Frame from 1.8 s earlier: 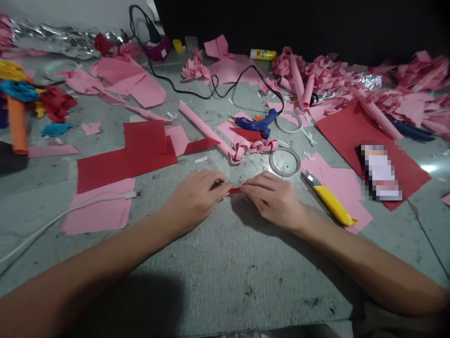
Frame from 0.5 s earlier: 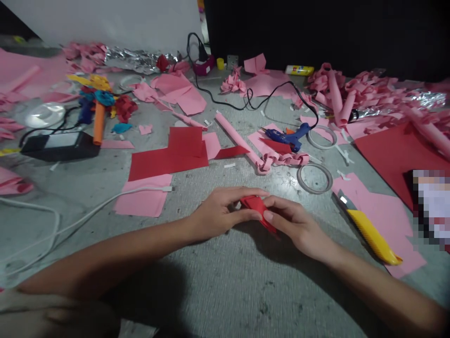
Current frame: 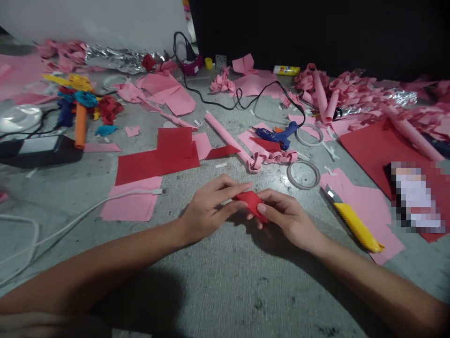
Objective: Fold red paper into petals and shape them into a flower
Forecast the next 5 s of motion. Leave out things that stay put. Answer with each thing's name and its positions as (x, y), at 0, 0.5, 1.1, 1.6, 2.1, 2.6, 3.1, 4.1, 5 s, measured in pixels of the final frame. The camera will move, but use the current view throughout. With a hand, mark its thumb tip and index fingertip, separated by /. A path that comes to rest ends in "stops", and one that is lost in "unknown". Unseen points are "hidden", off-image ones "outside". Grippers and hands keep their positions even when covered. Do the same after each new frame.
pleated red paper: (252, 204) (253, 205) (254, 205) (254, 205) (257, 199) (259, 200) (259, 196) (257, 200) (257, 199)
left hand: (245, 203)/(256, 186) (251, 209)/(254, 197) (250, 212)/(254, 199) (248, 208)/(256, 194) (245, 197)/(253, 193) (247, 201)/(253, 194) (246, 206)/(246, 200) (239, 198)/(244, 201) (241, 198)/(244, 198)
right hand: (256, 204)/(251, 209) (259, 205)/(250, 205) (258, 202)/(249, 204) (257, 201)/(252, 208) (263, 201)/(257, 201) (262, 202)/(256, 199) (264, 196)/(259, 196) (259, 200)/(252, 201) (259, 199)/(253, 200)

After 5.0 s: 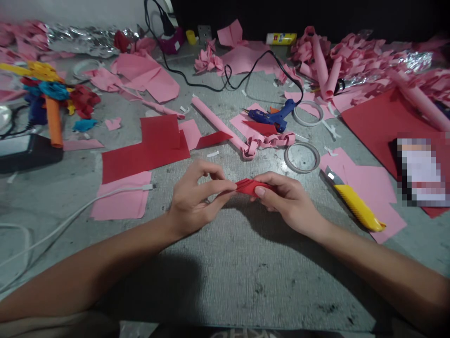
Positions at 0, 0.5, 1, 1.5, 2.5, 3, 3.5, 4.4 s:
pleated red paper: (251, 188) (251, 186) (249, 190) (247, 184) (245, 195) (251, 190) (247, 195) (243, 197)
left hand: (233, 188)/(237, 187) (239, 189)/(237, 183) (246, 204)/(245, 184) (237, 187)/(240, 182) (244, 198)/(233, 201) (239, 192)/(237, 195) (238, 193)/(241, 195) (246, 206)/(241, 193)
right hand: (253, 188)/(247, 189) (256, 186)/(250, 188) (254, 191)/(249, 193) (259, 186)/(251, 185) (254, 198)/(245, 195) (265, 197)/(251, 184) (264, 194)/(253, 191) (260, 197)/(254, 193)

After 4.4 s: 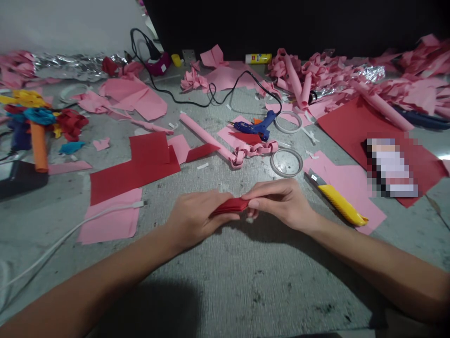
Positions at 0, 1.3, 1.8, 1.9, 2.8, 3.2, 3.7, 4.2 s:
pleated red paper: (232, 206) (237, 194) (240, 195) (241, 194) (232, 224) (224, 205) (218, 209) (216, 214)
thin tape roll: (286, 162) (286, 162) (286, 162) (286, 162) (286, 162) (286, 162) (277, 183) (241, 186)
left hand: (235, 215)/(232, 202) (225, 198)/(223, 201) (229, 200)/(222, 202) (229, 199)/(222, 201) (235, 225)/(232, 231) (219, 204)/(221, 213) (227, 198)/(222, 204) (231, 207)/(230, 196)
right hand: (248, 205)/(241, 202) (247, 194)/(241, 196) (246, 195)/(245, 196) (248, 195)/(246, 195) (244, 226)/(232, 228) (259, 187)/(254, 185) (273, 199)/(274, 199) (257, 205)/(254, 205)

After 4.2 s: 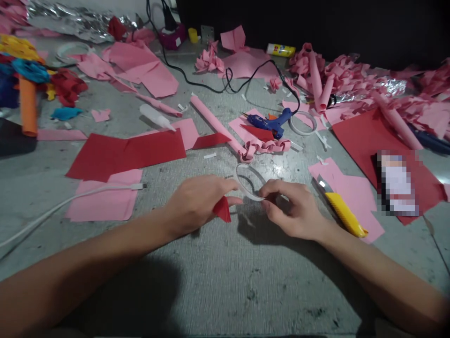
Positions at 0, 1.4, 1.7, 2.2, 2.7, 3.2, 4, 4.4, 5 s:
pleated red paper: (221, 207) (221, 213) (214, 203) (224, 217) (227, 222) (223, 214) (227, 210) (210, 188) (207, 174)
thin tape roll: (251, 182) (246, 189) (247, 188) (244, 191) (243, 190) (242, 187) (250, 181) (256, 174) (267, 168)
left hand: (238, 203)/(237, 191) (241, 207)/(245, 195) (238, 198)/(236, 196) (244, 207)/(244, 202) (240, 208)/(241, 205) (240, 205)/(242, 199) (244, 201)/(243, 199) (230, 183)/(228, 185) (229, 175)/(225, 180)
right hand: (264, 204)/(262, 204) (260, 204)/(254, 207) (266, 199)/(255, 200) (255, 206)/(250, 209) (259, 211)/(251, 215) (258, 210)/(246, 207) (251, 201)/(244, 201) (259, 189)/(255, 191) (267, 188)/(262, 190)

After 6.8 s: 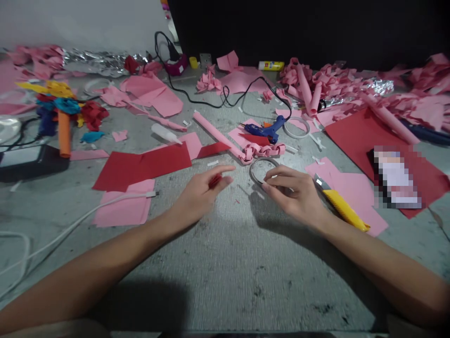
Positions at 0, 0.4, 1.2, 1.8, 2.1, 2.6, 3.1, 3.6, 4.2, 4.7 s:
pleated red paper: (215, 181) (241, 207) (252, 207) (255, 209) (260, 206) (257, 200) (243, 206) (251, 207) (251, 207) (257, 207)
short white tape strip: hidden (271, 183) (267, 189) (260, 194) (283, 179) (311, 168) (288, 166) (267, 191) (266, 188) (263, 187)
left hand: (234, 178)/(237, 174) (245, 208)/(242, 213) (233, 206)/(234, 206) (232, 208)/(234, 208) (236, 207)/(234, 210) (247, 190)/(246, 196) (240, 199)/(236, 207) (238, 207)/(244, 212) (238, 206)/(240, 212) (239, 210)/(244, 205)
right hand: (265, 184)/(263, 192) (252, 215)/(250, 183) (267, 206)/(259, 197) (266, 210)/(255, 190) (269, 208)/(271, 175) (269, 211)/(291, 165) (256, 215)/(273, 169) (267, 209)/(256, 186) stops

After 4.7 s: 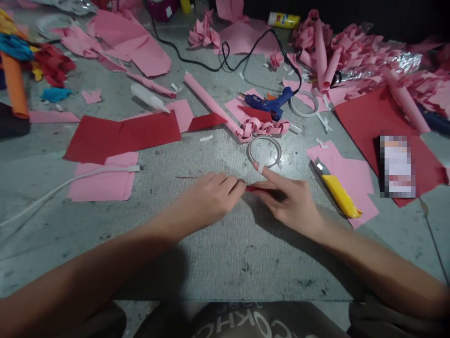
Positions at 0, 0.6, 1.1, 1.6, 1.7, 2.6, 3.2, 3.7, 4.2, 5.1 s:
pleated red paper: (252, 188) (251, 187) (246, 190) (243, 180) (243, 180) (240, 199) (252, 191) (241, 197) (241, 203) (244, 205)
short white tape strip: (261, 167) (262, 168) (271, 159) (291, 152) (293, 156) (267, 168) (298, 150) (281, 192) (262, 211) (250, 209)
left hand: (232, 191)/(238, 185) (230, 190)/(234, 189) (239, 184)/(234, 189) (243, 180)/(239, 175) (246, 182)/(238, 175) (244, 190)/(238, 192) (253, 196)/(251, 194) (250, 195)/(243, 197) (247, 202)/(241, 206) (249, 207)/(244, 206)
right hand: (259, 190)/(252, 163) (257, 190)/(252, 167) (258, 191)/(257, 166) (262, 189)/(270, 160) (263, 190)/(272, 162) (259, 209)/(260, 183) (260, 199)/(275, 152) (278, 202)/(276, 201) (269, 214)/(281, 229) (255, 210)/(283, 227)

